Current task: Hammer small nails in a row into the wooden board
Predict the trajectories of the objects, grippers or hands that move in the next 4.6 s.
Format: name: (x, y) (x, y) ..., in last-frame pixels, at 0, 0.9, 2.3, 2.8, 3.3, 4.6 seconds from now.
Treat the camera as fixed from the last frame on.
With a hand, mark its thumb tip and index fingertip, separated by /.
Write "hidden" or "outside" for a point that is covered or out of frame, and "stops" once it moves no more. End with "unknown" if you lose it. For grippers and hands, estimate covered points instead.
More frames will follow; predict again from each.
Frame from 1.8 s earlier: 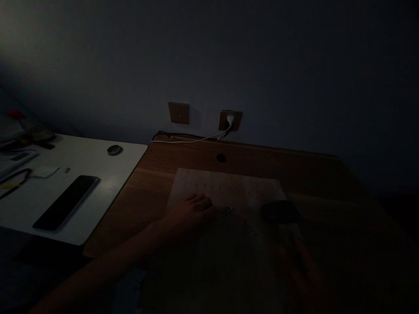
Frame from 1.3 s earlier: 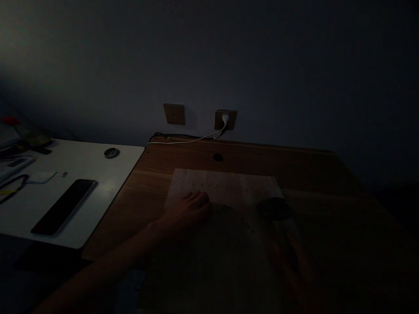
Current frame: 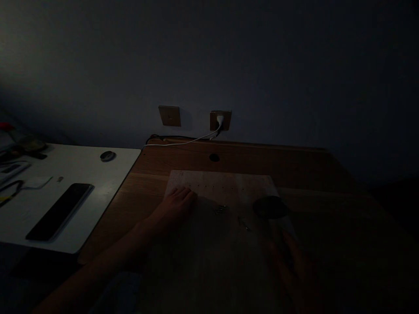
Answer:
hammer with dark head and pale handle: (275, 229) (275, 228) (275, 229) (275, 228) (281, 223) (273, 209)
left hand: (192, 202)/(194, 203) (198, 203)/(201, 203) (254, 190)/(258, 191) (253, 190)/(256, 190) (254, 191)/(258, 187) (253, 191)/(260, 183)
right hand: (270, 244)/(274, 232) (270, 241)/(275, 229) (269, 240)/(277, 231) (272, 241)/(277, 230) (282, 233)/(279, 221) (270, 218)/(267, 222)

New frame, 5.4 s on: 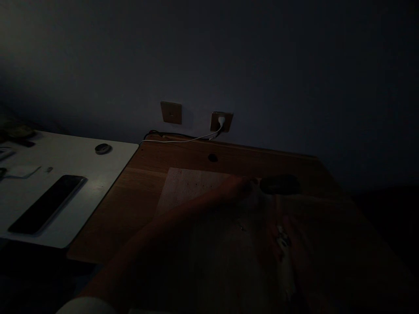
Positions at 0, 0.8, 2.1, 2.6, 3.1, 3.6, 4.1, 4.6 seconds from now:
hammer with dark head and pale handle: (278, 211) (269, 208) (275, 218) (275, 217) (275, 217) (274, 216) (261, 206) (256, 206)
left hand: (248, 193)/(256, 184) (248, 192)/(256, 182) (234, 216)/(233, 218) (235, 188)/(237, 190) (237, 189)/(238, 192) (238, 189)/(245, 188) (235, 190)/(246, 179) (235, 189)/(247, 179)
right hand: (276, 213)/(273, 232) (263, 205)/(264, 205) (270, 213)/(269, 216) (271, 213)/(269, 212) (272, 214)/(271, 213) (271, 213)/(270, 212) (256, 205)/(253, 205) (253, 205)/(251, 202)

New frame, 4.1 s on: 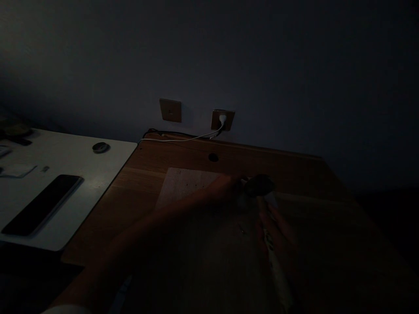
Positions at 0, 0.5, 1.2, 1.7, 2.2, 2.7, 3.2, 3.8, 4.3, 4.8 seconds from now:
hammer with dark head and pale handle: (263, 209) (257, 209) (270, 228) (270, 229) (271, 229) (251, 209) (251, 208) (249, 209) (247, 209) (255, 225)
small metal nail: (244, 181) (242, 182) (248, 192) hidden hidden hidden hidden hidden hidden hidden
left hand: (236, 191)/(247, 180) (236, 190)/(248, 180) (253, 244)/(250, 241) (227, 187)/(233, 186) (230, 191)/(234, 191) (229, 190)/(236, 180) (228, 190)/(235, 182) (229, 192)/(237, 180) (229, 190)/(236, 180) (217, 213)/(221, 210)
right hand: (258, 208)/(255, 208) (255, 208)/(252, 204) (264, 251)/(265, 235) (269, 234)/(268, 225) (274, 240)/(270, 225) (246, 212)/(246, 204) (245, 211)/(244, 204) (244, 211)/(244, 205) (241, 212)/(242, 204) (254, 234)/(254, 224)

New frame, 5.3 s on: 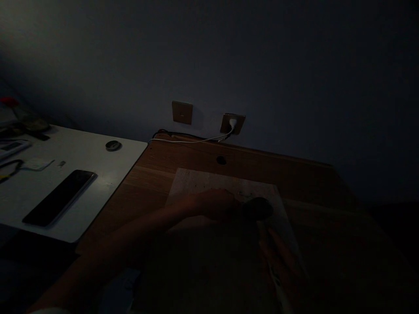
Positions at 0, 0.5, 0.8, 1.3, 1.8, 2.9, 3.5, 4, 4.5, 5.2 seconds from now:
hammer with dark head and pale handle: (263, 232) (262, 232) (262, 232) (262, 232) (262, 232) (249, 207) (245, 207) (253, 215) (258, 225) (258, 226)
left hand: (226, 216)/(230, 218) (226, 211)/(231, 211) (234, 208)/(235, 212) (229, 208)/(229, 211) (227, 190)/(233, 190) (227, 192)/(235, 185) (229, 193)/(236, 181) (224, 196)/(227, 191) (226, 214)/(226, 215) (213, 187)/(219, 189)

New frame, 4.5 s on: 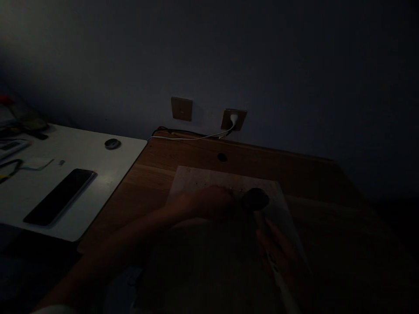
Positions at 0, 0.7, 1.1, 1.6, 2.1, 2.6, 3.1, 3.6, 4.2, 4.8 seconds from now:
hammer with dark head and pale handle: (261, 222) (260, 224) (260, 222) (241, 202) (237, 201) (256, 216) (256, 222) (256, 222) (240, 208) (227, 199)
left hand: (227, 212)/(228, 213) (215, 185)/(220, 187) (219, 186)/(222, 191) (219, 187)/(226, 179) (219, 187)/(226, 176) (224, 212)/(227, 210) (207, 187)/(210, 188) (211, 185)/(214, 188) (210, 186)/(218, 179) (213, 186)/(220, 175)
right hand: (258, 228)/(255, 219) (257, 227)/(257, 219) (259, 230)/(252, 218) (236, 206)/(234, 207) (231, 202)/(229, 202) (252, 220)/(252, 214) (254, 226)/(254, 218) (255, 232)/(252, 219) (235, 212)/(233, 206) (221, 203)/(220, 200)

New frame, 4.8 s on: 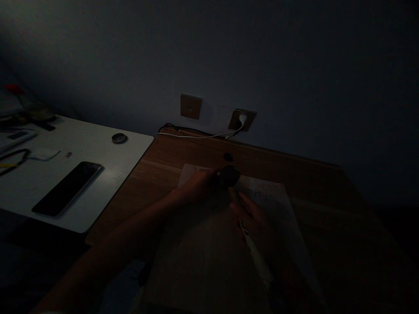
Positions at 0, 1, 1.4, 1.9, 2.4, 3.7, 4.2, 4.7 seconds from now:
hammer with dark head and pale handle: (235, 199) (237, 200) (246, 219) (244, 220) (244, 220) (233, 195) (231, 196) (227, 196)
small metal nail: (218, 175) (218, 176) (220, 185) (220, 185) hidden hidden hidden hidden
left hand: (220, 185)/(227, 175) (215, 185)/(223, 172) (212, 214)/(220, 216) (212, 200)/(218, 202) (211, 183)/(214, 185) (209, 183)/(217, 177) (208, 182)/(216, 176) (209, 182)/(216, 174)
right hand: (229, 202)/(227, 199) (232, 203)/(232, 206) (243, 223)/(240, 211) (241, 224)/(240, 214) (240, 223)/(241, 215) (225, 198)/(225, 197) (224, 198)/(227, 204) (220, 198)/(221, 200)

